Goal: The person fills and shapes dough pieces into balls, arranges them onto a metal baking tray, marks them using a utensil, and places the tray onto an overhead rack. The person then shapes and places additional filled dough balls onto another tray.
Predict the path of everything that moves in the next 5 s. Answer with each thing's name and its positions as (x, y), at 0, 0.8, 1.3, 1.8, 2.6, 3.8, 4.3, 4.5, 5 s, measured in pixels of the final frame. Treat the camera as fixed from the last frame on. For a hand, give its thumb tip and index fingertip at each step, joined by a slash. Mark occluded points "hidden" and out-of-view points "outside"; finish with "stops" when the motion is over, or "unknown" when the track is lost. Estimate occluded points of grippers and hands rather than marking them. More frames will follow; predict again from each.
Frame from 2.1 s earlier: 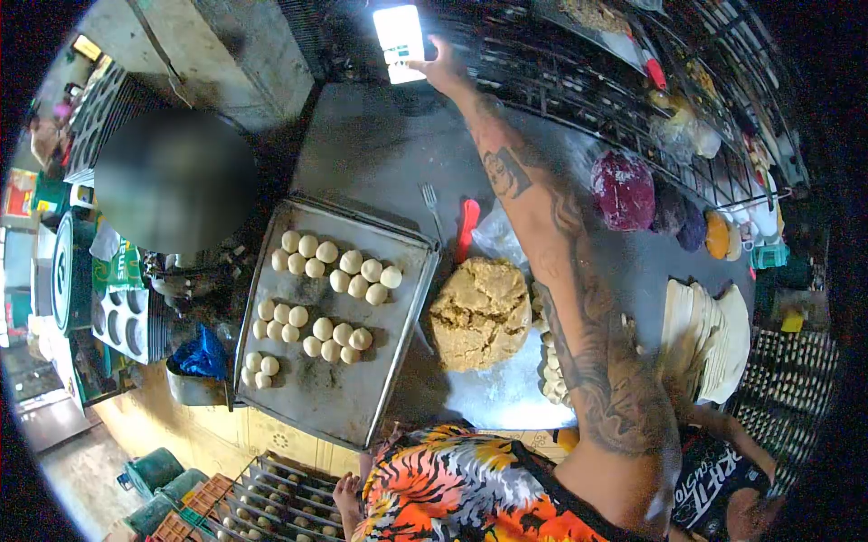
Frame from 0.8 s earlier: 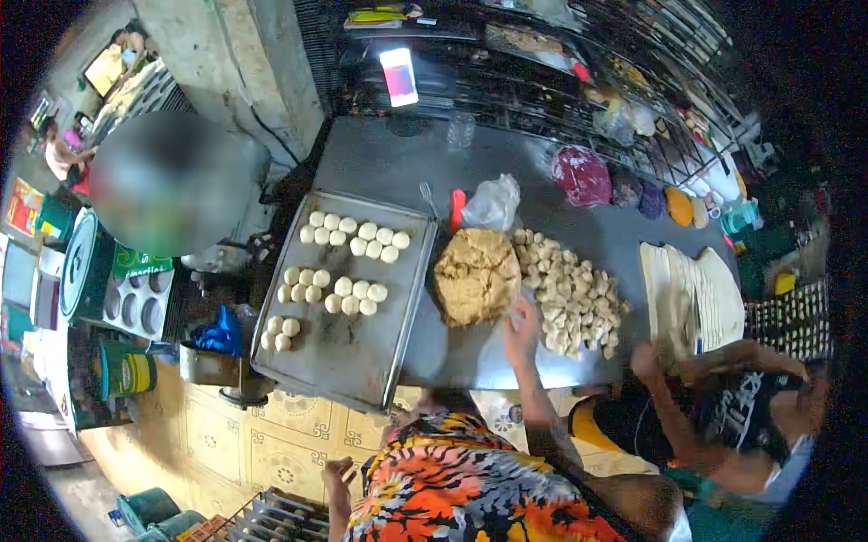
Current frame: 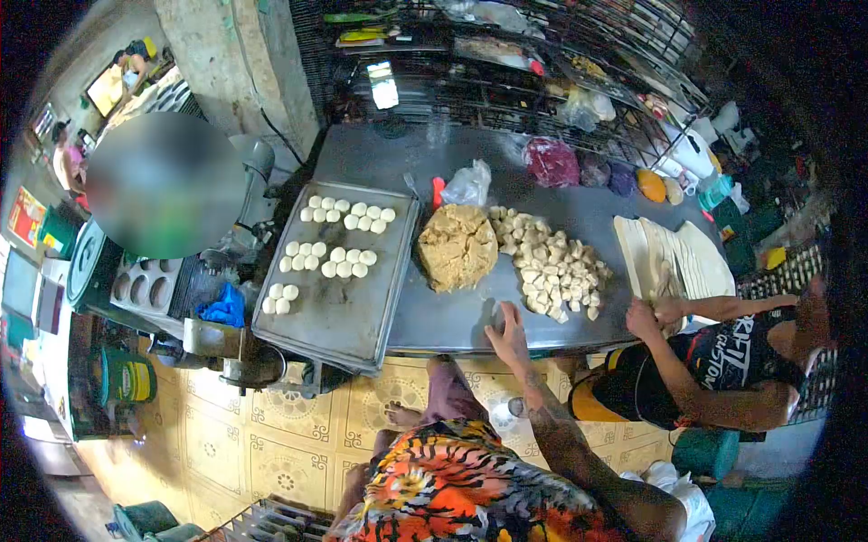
pale dough piece: hidden hidden (477, 313) (446, 333) (440, 308) (455, 292) (485, 304) (480, 313) (412, 302)
left hand: (351, 447)/(357, 447) (439, 362)/(438, 361) (478, 316)/(479, 318) (452, 340)/(450, 339) (442, 309)/(440, 309) (453, 296)/(450, 290) (484, 311)/(479, 308) (482, 320)/(477, 313) (407, 307)/(404, 303)
right hand: (489, 329)/(502, 304) (552, 283)/(550, 274) (481, 316)/(480, 296) (491, 276)/(495, 269) (487, 283)/(486, 278) (460, 297)/(457, 288) (492, 303)/(488, 293) (489, 314)/(490, 310) (419, 304)/(412, 300)

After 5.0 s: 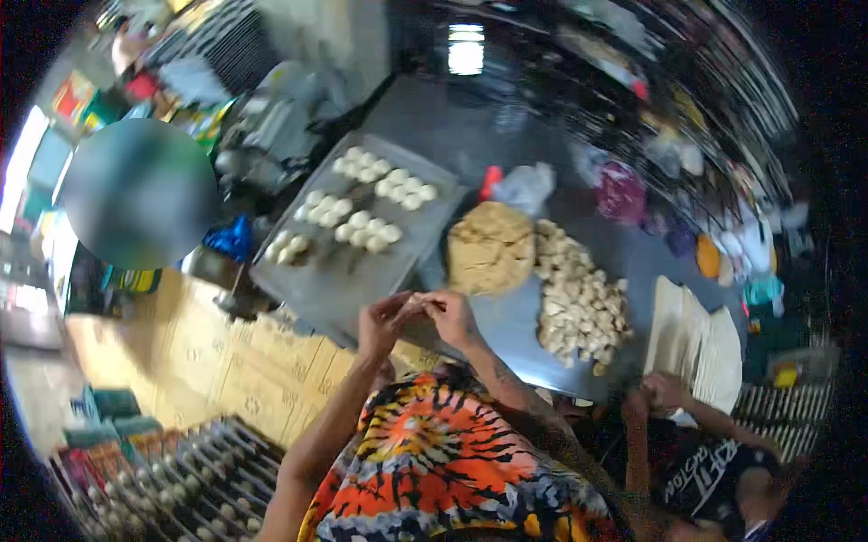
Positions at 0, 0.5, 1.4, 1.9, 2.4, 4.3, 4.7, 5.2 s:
pale dough piece: (418, 301) (294, 242) (313, 248) stops
pale dough piece: hidden hidden (482, 317) (428, 323) (456, 330) (472, 320) (395, 303) (300, 261)
left hand: (409, 308)/(409, 301) (301, 254)/(306, 243) (482, 330)/(483, 327) (431, 330)/(433, 324) (463, 331)/(463, 333) (475, 334)/(478, 310) (387, 311)/(388, 297) (302, 271)/(305, 256)
right hand: (425, 305)/(419, 299) (394, 307)/(388, 292) (503, 320)/(503, 309) (516, 292)/(521, 284) (515, 301)/(514, 295) (475, 328)/(473, 322) (407, 306)/(400, 297) (477, 312)/(474, 292)

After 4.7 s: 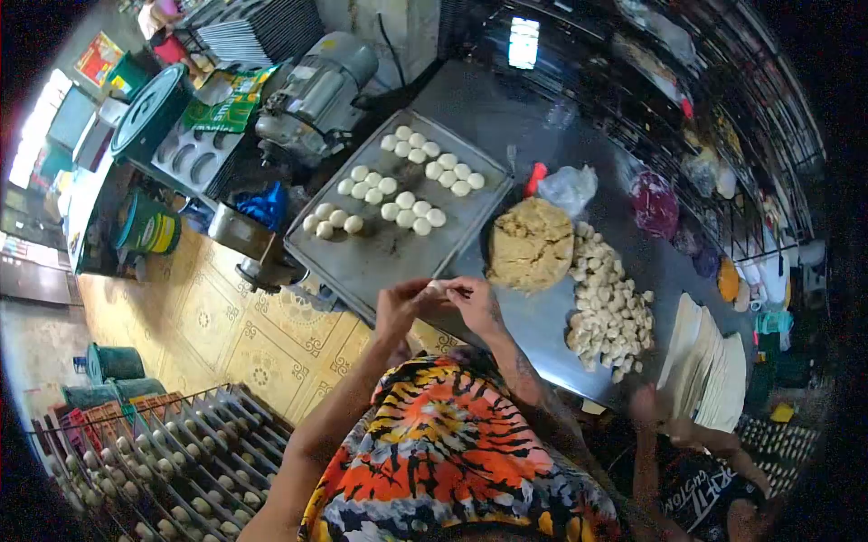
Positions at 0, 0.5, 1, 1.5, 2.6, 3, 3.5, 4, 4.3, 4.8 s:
pale dough piece: (435, 289) (340, 236) stops
pale dough piece: hidden hidden hidden (527, 312) (479, 310) (485, 297) (503, 298) (492, 305) (490, 305) (508, 310)
left hand: (431, 297)/(431, 282) (343, 247)/(348, 232) (421, 297)/(424, 278) (519, 314)/(524, 311) (486, 317)/(485, 315) (488, 295)/(489, 296) (510, 301)/(509, 307) (484, 309)/(487, 304) (489, 307)/(494, 304) (512, 322)/(514, 313)
right hand: (449, 293)/(442, 284) (516, 307)/(514, 286) (593, 328)/(596, 318) (544, 321)/(544, 313) (540, 298)/(540, 297) (532, 313)/(531, 310) (532, 313)/(532, 305) (497, 313)/(500, 301) (501, 318)/(507, 306) (517, 325)/(517, 321)

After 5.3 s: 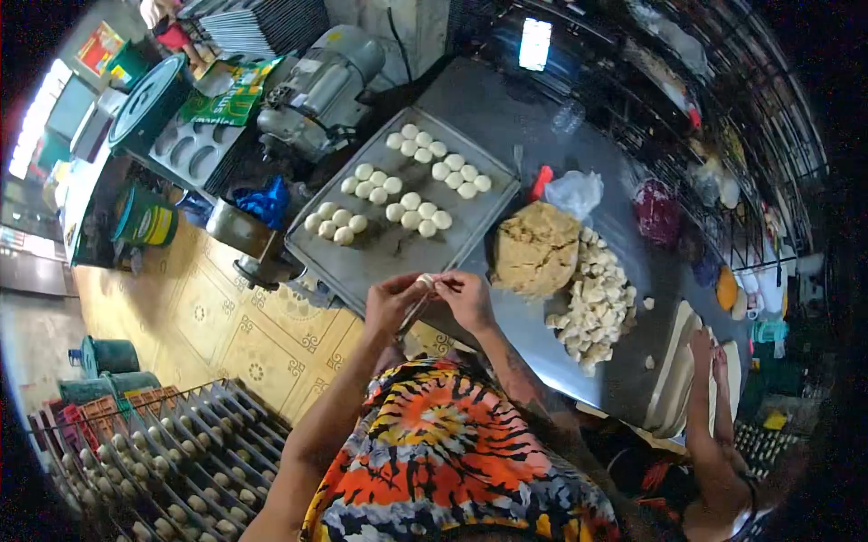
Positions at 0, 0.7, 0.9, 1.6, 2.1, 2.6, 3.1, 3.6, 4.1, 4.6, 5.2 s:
pale dough piece: (426, 280) (381, 241) stops
pale dough piece: hidden hidden hidden (468, 314) (471, 318) (487, 322) (493, 294) (516, 314) (515, 314) (510, 298) (468, 303)
left hand: (421, 287)/(424, 280) (391, 262)/(400, 240) (414, 266)/(419, 244) (477, 322)/(479, 313) (479, 326)/(480, 323) (505, 325)/(504, 327) (501, 294)/(500, 297) (518, 322)/(524, 316) (514, 324)/(518, 319) (504, 309)/(508, 304) (475, 314)/(471, 301)
right hand: (440, 287)/(432, 277) (551, 332)/(549, 319) (567, 330)/(565, 318) (533, 301)/(539, 294) (532, 303)/(536, 302) (526, 317)/(527, 318) (511, 318)/(509, 314) (525, 320)/(529, 310) (527, 325)/(529, 312) (505, 308)/(503, 303) (483, 312)/(476, 304)

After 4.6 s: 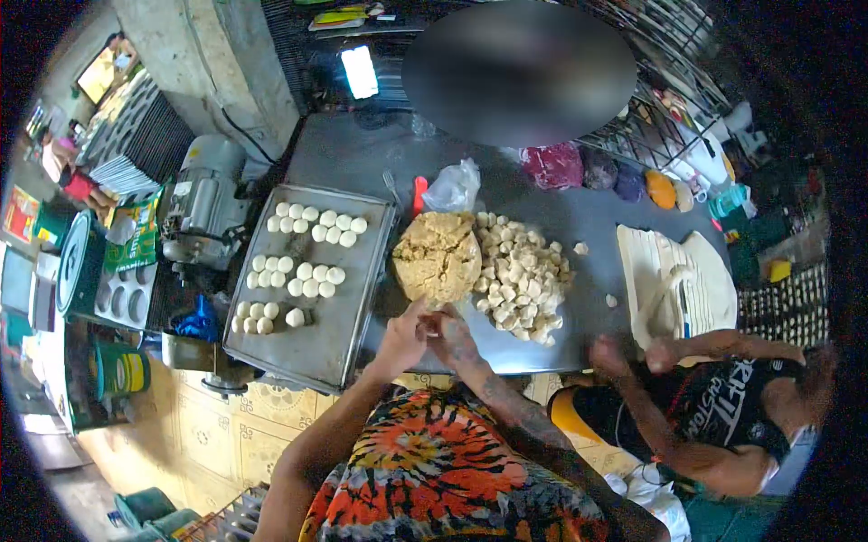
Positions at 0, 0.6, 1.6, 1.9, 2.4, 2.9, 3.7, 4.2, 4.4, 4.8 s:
pale dough piece: (430, 314) (392, 337) (313, 333) (287, 331) stops
pale dough piece: hidden hidden hidden (448, 326) (400, 346) (422, 346) (417, 327) (436, 328) (457, 331) (447, 331)
left hand: (421, 329)/(424, 322) (391, 347)/(385, 336) (319, 338)/(315, 321) (440, 337)/(440, 328) (402, 349)/(402, 343) (423, 345)/(425, 347) (412, 329)/(417, 330) (431, 335)/(431, 331) (448, 341)/(449, 338) (448, 350)/(442, 337)
right hand: (423, 327)/(420, 323) (404, 340)/(394, 335) (488, 308)/(484, 300) (462, 319)/(460, 316) (446, 306)/(449, 302) (454, 316)/(456, 318) (422, 336)/(420, 326) (447, 336)/(442, 326) (464, 337)/(458, 330) (456, 349)/(455, 347)

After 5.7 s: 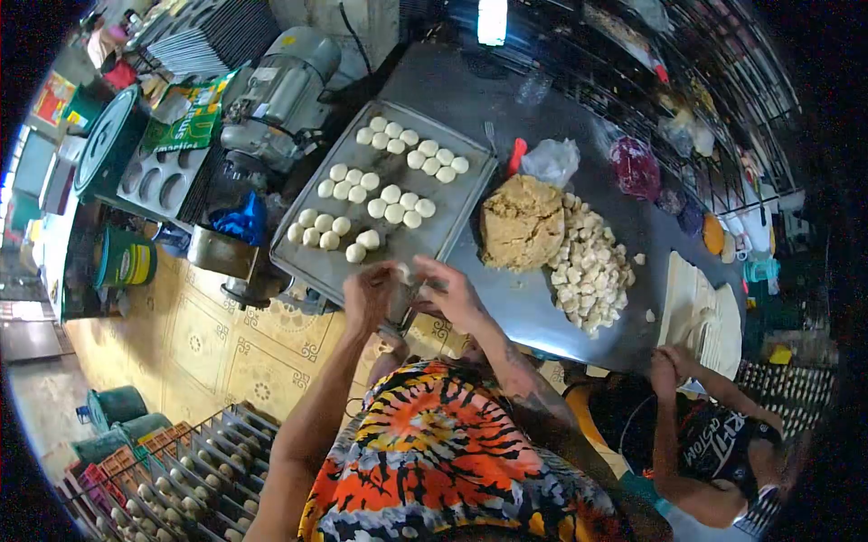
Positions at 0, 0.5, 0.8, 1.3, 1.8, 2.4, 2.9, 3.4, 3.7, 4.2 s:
pale dough piece: (404, 274) (386, 246) stops
pale dough piece: hidden hidden hidden (483, 311) (471, 306) (483, 296) (495, 290) (521, 279) (507, 280) (529, 297)
left hand: (396, 278)/(393, 267) (399, 267)/(405, 247) (440, 281)/(442, 261) (484, 314)/(486, 302) (474, 313)/(472, 308) (486, 296)/(485, 293) (498, 286)/(496, 290) (518, 280)/(517, 282) (503, 287)/(502, 281) (516, 301)/(519, 298)
right hand: (426, 288)/(416, 274) (581, 287)/(583, 270) (583, 285)/(583, 273) (513, 299)/(516, 294) (527, 270)/(532, 268) (517, 279)/(519, 275) (524, 288)/(520, 284) (528, 292)/(525, 281) (511, 287)/(510, 277) (531, 306)/(528, 293)

